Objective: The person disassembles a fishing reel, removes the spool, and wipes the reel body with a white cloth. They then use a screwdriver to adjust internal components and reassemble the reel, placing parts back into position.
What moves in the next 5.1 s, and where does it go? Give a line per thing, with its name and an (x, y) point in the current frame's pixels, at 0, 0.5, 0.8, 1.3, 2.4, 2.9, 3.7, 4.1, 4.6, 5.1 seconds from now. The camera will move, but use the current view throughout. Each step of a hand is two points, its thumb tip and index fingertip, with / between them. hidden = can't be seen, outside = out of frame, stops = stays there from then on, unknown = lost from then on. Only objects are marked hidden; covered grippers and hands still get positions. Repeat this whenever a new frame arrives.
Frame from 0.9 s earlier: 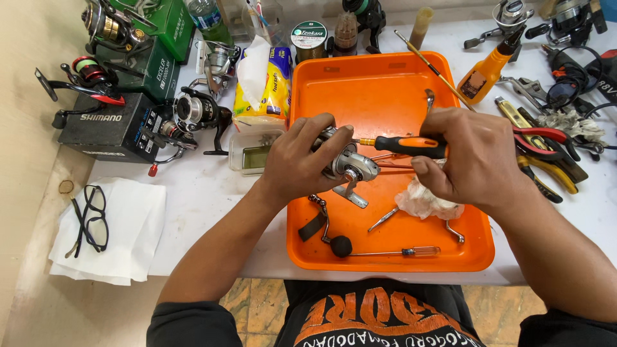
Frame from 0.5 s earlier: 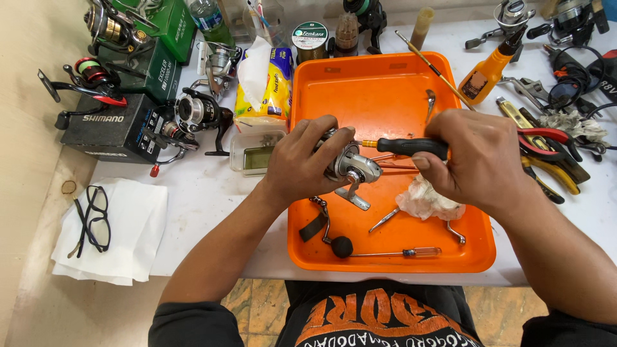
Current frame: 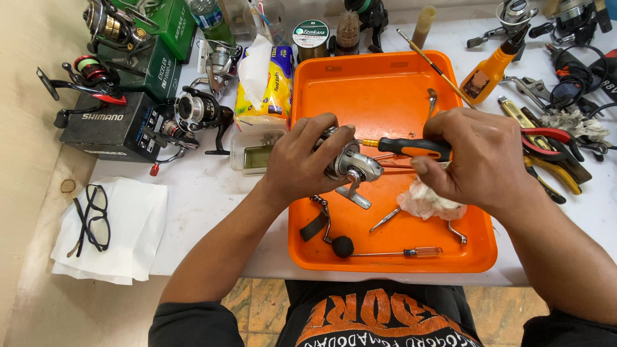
silver spinning fishing reel: (350, 164) (351, 164) (351, 165) (351, 185) (360, 198) (364, 199) (371, 209) (370, 207) (362, 191) (357, 184)
black and orange screwdriver: (403, 147) (403, 154) (403, 154) (459, 116) (388, 186) hidden hidden hidden hidden (385, 176)
left hand: (362, 167)/(347, 130) (360, 165)/(347, 129) (361, 172)/(347, 130) (367, 186)/(355, 149) (365, 181)/(374, 185) (364, 173)/(378, 183) (369, 185)/(388, 186) (370, 187)/(388, 182) (378, 196)/(380, 159) (373, 194)/(365, 150)
right hand: (417, 162)/(433, 136) (412, 165)/(432, 154) (413, 165)/(428, 150) (481, 117)/(485, 112) (394, 180)/(395, 172) (381, 189)/(379, 187) (387, 191)/(368, 193) (383, 189)/(360, 187) (373, 177)/(383, 172) (388, 148)/(382, 157)

